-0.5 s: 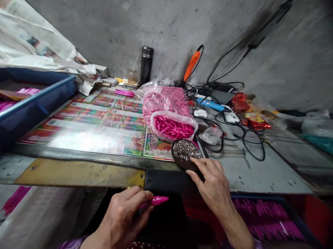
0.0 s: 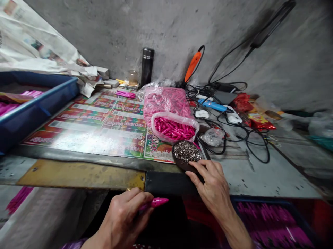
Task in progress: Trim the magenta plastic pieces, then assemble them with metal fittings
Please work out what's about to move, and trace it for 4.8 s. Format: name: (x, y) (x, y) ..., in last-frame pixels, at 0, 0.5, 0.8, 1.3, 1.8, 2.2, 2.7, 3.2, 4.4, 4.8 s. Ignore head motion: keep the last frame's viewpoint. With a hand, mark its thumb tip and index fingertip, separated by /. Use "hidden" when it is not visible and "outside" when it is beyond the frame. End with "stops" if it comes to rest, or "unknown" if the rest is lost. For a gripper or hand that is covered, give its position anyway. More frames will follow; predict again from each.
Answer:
glossy magenta pointed plastic piece: (160, 201) (159, 208) (159, 211) (159, 216) (159, 221) (158, 217) (164, 211) (170, 204) (158, 203) (155, 208)
pair of magenta plastic strips: (145, 206) (144, 213) hidden hidden hidden hidden hidden hidden hidden hidden
small metal pin: hidden hidden hidden hidden hidden hidden hidden hidden (177, 174) (157, 210)
left hand: (150, 201)/(154, 203) (147, 209)/(152, 210) (146, 211)/(151, 214) (148, 219)/(152, 228) (151, 222)/(153, 229) (149, 219)/(152, 230) (152, 219)/(156, 220) (160, 205)/(165, 203) (146, 204)/(150, 208) (147, 209)/(151, 212)
right hand: (189, 170)/(189, 163) (187, 167)/(187, 171) (179, 184)/(181, 191) (161, 214)/(159, 224) (164, 214)/(165, 227) (165, 215)/(160, 224) (166, 217)/(158, 221) (185, 183)/(182, 180) (181, 173)/(180, 179) (165, 206)/(160, 216)

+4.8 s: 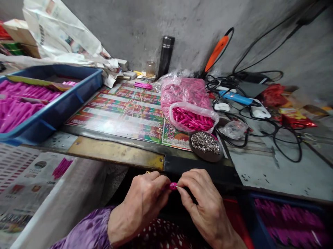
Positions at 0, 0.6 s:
left hand: (166, 186)/(169, 189) (162, 187)/(165, 194)
right hand: (184, 183)/(179, 190) (181, 187)/(172, 186)

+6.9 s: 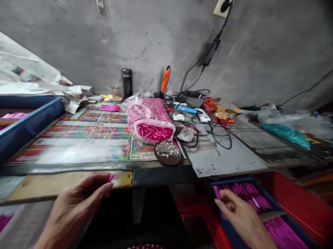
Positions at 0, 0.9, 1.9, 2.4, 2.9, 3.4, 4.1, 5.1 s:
magenta plastic strip: (110, 179) (133, 210) (137, 211) (133, 228) (143, 191) (134, 183) (135, 184) (137, 204)
magenta plastic strip: (219, 198) (141, 208) (140, 211) (136, 229) (145, 192) (135, 185) (136, 186) (138, 207)
glossy magenta pointed plastic piece: hidden hidden hidden hidden hidden hidden (160, 136) (152, 195)
left hand: (117, 186)/(114, 182) (141, 200)/(137, 206) (140, 200)/(140, 206) (144, 221)/(141, 222) (143, 195)/(144, 194) (131, 187)/(135, 188) (129, 188)/(134, 188) (134, 209)/(138, 209)
right hand: (216, 200)/(218, 203) (136, 211)/(135, 194) (137, 213)/(136, 193) (139, 211)/(137, 217) (143, 189)/(143, 193) (160, 140)/(158, 141) (158, 138)/(156, 136) (146, 198)/(148, 194)

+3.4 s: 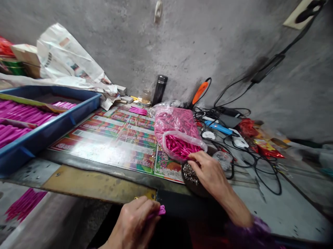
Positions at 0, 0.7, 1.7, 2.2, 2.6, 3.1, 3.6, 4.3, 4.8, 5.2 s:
magenta plastic strip: (160, 208) (160, 209) (161, 240) (159, 240) (160, 242) (162, 244) hidden hidden hidden hidden
magenta plastic strip: (161, 212) (160, 213) (162, 245) (160, 245) (161, 247) outside hidden hidden hidden hidden
glossy magenta pointed plastic piece: hidden (190, 154) (182, 236) (178, 235) (177, 243) (173, 245) outside outside outside (172, 236)
left hand: (156, 213)/(160, 215) (153, 213)/(158, 214) (157, 245)/(162, 248) (157, 246)/(160, 247) (155, 246)/(159, 248) (157, 247)/outside outside outside outside (161, 235)/(164, 238)
right hand: (191, 160)/(187, 160) (188, 157)/(185, 153) (175, 239)/(175, 229) (172, 238)/(171, 230) (172, 237)/(172, 248) (169, 235)/outside outside outside outside (185, 230)/(181, 221)

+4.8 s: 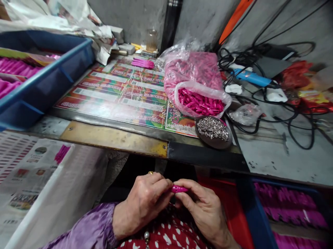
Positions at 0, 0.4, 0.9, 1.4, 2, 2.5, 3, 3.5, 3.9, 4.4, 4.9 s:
glossy magenta pointed plastic piece: (180, 189) (184, 175) (180, 164) (178, 167) (181, 174) (179, 179) (181, 173) (182, 168) (178, 165) (179, 169) (177, 174)
small metal pin: hidden hidden hidden hidden (194, 162) (179, 175) hidden hidden hidden hidden hidden
small metal pin: hidden hidden hidden hidden hidden hidden hidden hidden hidden (209, 143) (182, 171)
left hand: (173, 189)/(172, 190) (174, 175)/(176, 177) (169, 163)/(173, 165) (168, 165)/(172, 168) (170, 174)/(172, 178) (174, 177)/(174, 181) (171, 175)/(173, 180) (174, 166)/(175, 170) (169, 164)/(171, 167) (167, 169)/(169, 173) (168, 175)/(168, 180)
right hand: (178, 190)/(175, 187) (198, 172)/(194, 165) (212, 143)/(214, 136) (212, 143)/(210, 139) (198, 160)/(198, 166) (184, 173)/(184, 182) (184, 181)/(177, 177) (215, 145)/(214, 140) (210, 141)/(210, 136) (214, 141)/(210, 144) (190, 169)/(187, 176)

